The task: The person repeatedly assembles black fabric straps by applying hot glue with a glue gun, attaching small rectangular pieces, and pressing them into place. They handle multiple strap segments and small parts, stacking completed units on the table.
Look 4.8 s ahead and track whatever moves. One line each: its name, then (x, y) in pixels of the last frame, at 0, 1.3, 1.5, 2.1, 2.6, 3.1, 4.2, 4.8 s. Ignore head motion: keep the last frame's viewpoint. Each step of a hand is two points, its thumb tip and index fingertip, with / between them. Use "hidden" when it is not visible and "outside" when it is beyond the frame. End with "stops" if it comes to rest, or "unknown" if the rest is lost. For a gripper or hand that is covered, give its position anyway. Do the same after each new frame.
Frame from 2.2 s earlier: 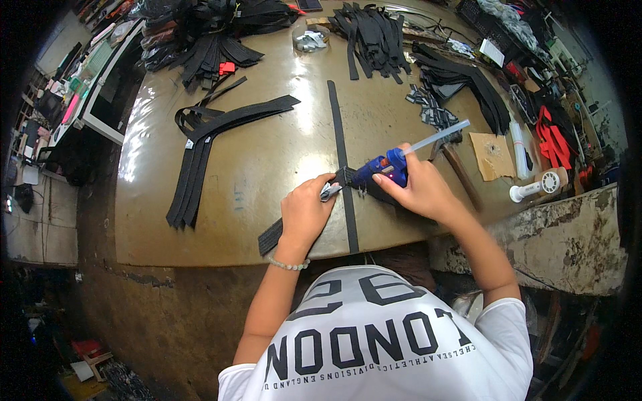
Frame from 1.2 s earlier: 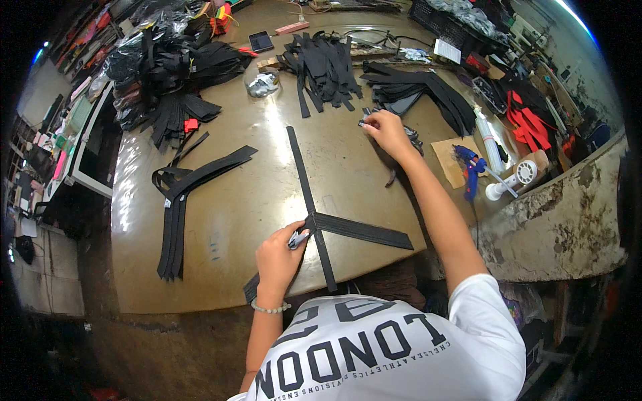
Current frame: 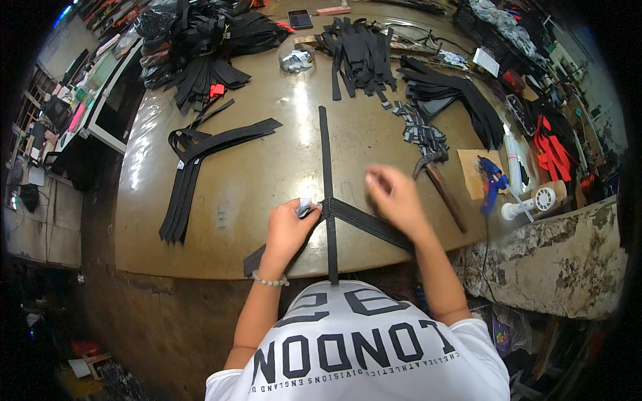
narrow black strap: (328, 185) (328, 177) (328, 175) (327, 166) (326, 170) (329, 166) (333, 162) (333, 170)
bunch of small fabric labels: (305, 208) (316, 214) (317, 213) (318, 214) (311, 217) (306, 229) (323, 227) (308, 221)
left hand: (319, 210)/(310, 213) (325, 215)/(322, 203) (325, 215)/(323, 204) (331, 213)/(321, 204) (323, 218)/(323, 201) (310, 227)/(307, 214) (325, 231)/(319, 217) (315, 223)/(309, 206)
right hand: (371, 177)/(372, 169) (332, 196)/(336, 194) (332, 196)/(338, 194) (330, 192)/(334, 184) (356, 231)/(337, 212) (439, 186)/(450, 175) (446, 204)/(453, 198) (328, 206)/(336, 213)

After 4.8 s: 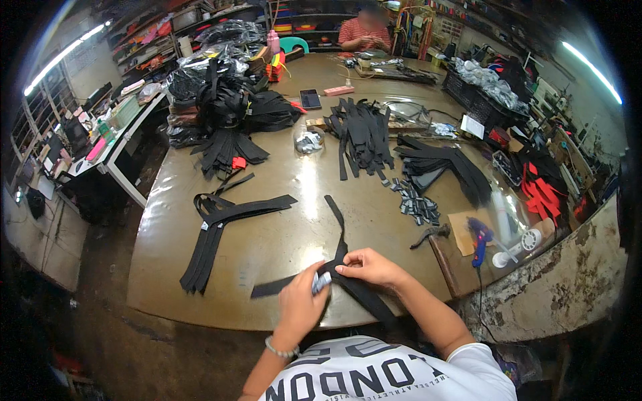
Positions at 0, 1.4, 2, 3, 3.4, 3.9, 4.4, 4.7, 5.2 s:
blue hot glue gun: (480, 237) (480, 237) (479, 227) (482, 226) (379, 250) (380, 268) (484, 227) (487, 236) (487, 236)
narrow black strap: (341, 241) (343, 271) (345, 277) (346, 275) (346, 277) (346, 279) (349, 274) stops
bunch of small fabric labels: (320, 283) (332, 285) (319, 281) (335, 292) (334, 290) (335, 289) (303, 279) (320, 282) (305, 286)
left hand: (326, 284)/(321, 270) (327, 283)/(340, 266) (324, 271)/(319, 270) (331, 288)/(337, 275) (334, 283)/(337, 275) (334, 282)/(336, 275) (314, 267)/(327, 268) (308, 257)/(333, 258) (330, 281)/(330, 280)
right hand: (336, 271)/(343, 277) (346, 298)/(342, 286) (484, 234)/(495, 232) (474, 226)/(486, 222) (376, 259)/(384, 241) (377, 277)/(385, 259) (485, 221)/(491, 226) (415, 261)/(417, 262) (350, 287)/(352, 288)

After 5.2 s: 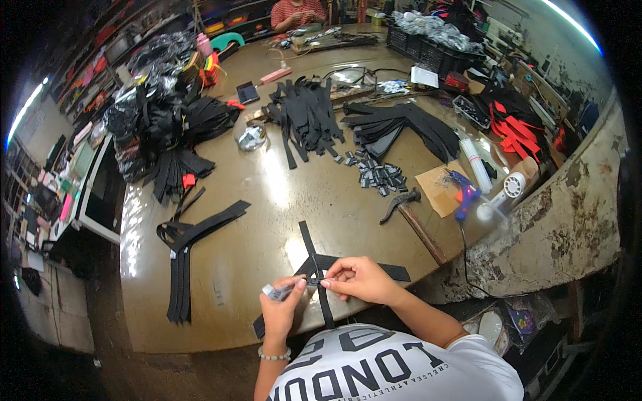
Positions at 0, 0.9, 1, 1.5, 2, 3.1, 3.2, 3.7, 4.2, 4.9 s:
bunch of small fabric labels: (278, 292) (288, 298) (283, 299) (283, 310) (288, 291) (285, 292) (290, 280) (296, 264) (299, 283) (302, 267)
small rectangular label: (314, 283) (316, 283) (311, 285) (311, 303) (322, 277) (318, 274) (319, 265) (319, 262) (318, 261) (324, 261)
left hand: (302, 280)/(302, 278) (311, 285)/(313, 286) (300, 283)/(308, 283) (294, 298)/(310, 299) (315, 281)/(313, 279) (314, 280)/(310, 279) (313, 271)/(310, 273) (312, 260)/(301, 263) (313, 280)/(306, 275) (315, 268)/(305, 266)
right hand: (323, 283)/(326, 281) (324, 287)/(318, 279) (324, 288)/(318, 282) (329, 307)/(320, 300) (329, 283)/(320, 255) (326, 276)/(322, 273) (325, 268)/(326, 267) (322, 265)/(335, 266) (321, 263)/(335, 265) (323, 265)/(328, 256)

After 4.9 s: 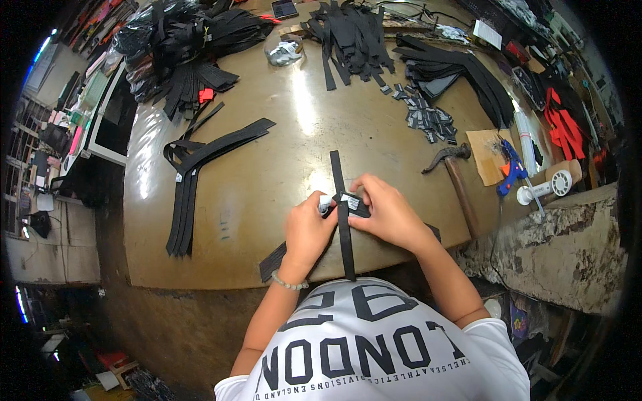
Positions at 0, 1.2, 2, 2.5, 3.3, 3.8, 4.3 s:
claw hammer with wooden handle: (460, 190) (460, 190) (357, 222) (441, 188) (431, 201) stops
V-shaped black fabric piece: (342, 202) (342, 202) (328, 209) (340, 203) (222, 149) (181, 171) (181, 171)
narrow black strap: (342, 212) (332, 157) (325, 155) (331, 152) (230, 113) (178, 145) (178, 145)
bunch of small fabric labels: (325, 205) (336, 212) (311, 225) (328, 204) (172, 166) (236, 108) (320, 84)
small rectangular label: (352, 203) (352, 204) (343, 203) (338, 203) (228, 150) (176, 174) (176, 174)
left hand: (339, 208)/(328, 203) (340, 217)/(339, 191) (315, 220)/(312, 214) (336, 203)/(325, 197) (195, 166)/(197, 172) (248, 104)/(244, 105) (321, 92)/(313, 92)
right hand: (351, 207)/(357, 198) (387, 219)/(381, 197) (365, 234)/(383, 230) (446, 189)/(453, 185) (515, 166)/(515, 173) (501, 176)/(509, 181) (466, 214)/(470, 224)

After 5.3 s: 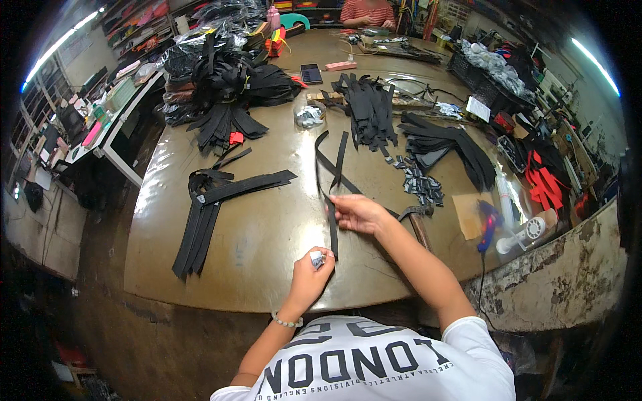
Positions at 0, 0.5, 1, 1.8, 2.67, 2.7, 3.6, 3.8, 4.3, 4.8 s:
blue hot glue gun: (488, 222) (488, 222) (488, 222) (488, 222) (488, 222) (488, 222) (493, 216) (488, 194) (373, 235) (365, 230)
bunch of small fabric labels: (317, 260) (310, 259) (302, 285) (287, 299) (323, 300) (325, 300) (331, 312) stops
narrow black strap: (327, 198) (322, 198) (308, 212) (327, 218) (338, 232) stops
narrow black strap: (340, 160) (341, 171) (328, 122) stops
narrow black strap: (353, 187) (353, 187) (326, 155) hidden (360, 152) stops
left hand: (332, 255)/(331, 259) (324, 256)/(320, 260) (317, 280)/(313, 283) (305, 294)/(304, 297) (336, 298)/(327, 301) (338, 298)/(326, 301) (344, 312)/(343, 297) stops
right hand: (331, 196)/(328, 203) (333, 131)/(334, 141) (322, 174)/(321, 158) (323, 145)/(340, 154) (331, 206)/(333, 206) (332, 187)/(332, 188) (493, 221)/(499, 221) (486, 196)/(488, 197) (372, 249)/(379, 221) (371, 243)/(365, 221)

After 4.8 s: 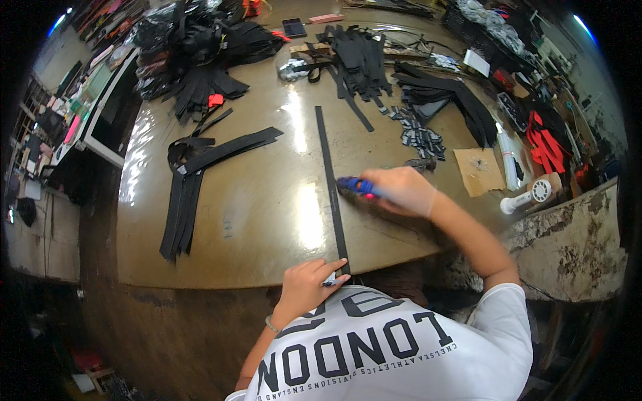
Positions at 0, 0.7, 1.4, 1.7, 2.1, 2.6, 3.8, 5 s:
blue hot glue gun: (363, 187) (492, 183) (492, 183) (492, 183) (492, 183) (492, 183) (429, 159) (489, 159)
bunch of small fabric labels: (329, 280) (323, 283) (328, 280) (330, 277) (329, 279) (330, 281) (322, 219) (317, 219)
V-shaped black fabric piece: hidden (463, 88) (450, 57) (363, 150) (337, 199) (336, 201) stops
left hand: (347, 279)/(343, 262) (341, 283)/(337, 266) (347, 279)/(342, 263) (346, 279)/(342, 262) (347, 279)/(343, 263) (347, 280)/(344, 263) (328, 216)/(327, 205) (327, 214)/(321, 201)
right hand: (370, 201)/(361, 177) (466, 100)/(465, 103) (446, 62)/(447, 51) (372, 162)/(363, 144) (343, 202)/(341, 191) (340, 208)/(339, 194) (432, 172)/(437, 159) (483, 161)/(490, 162)

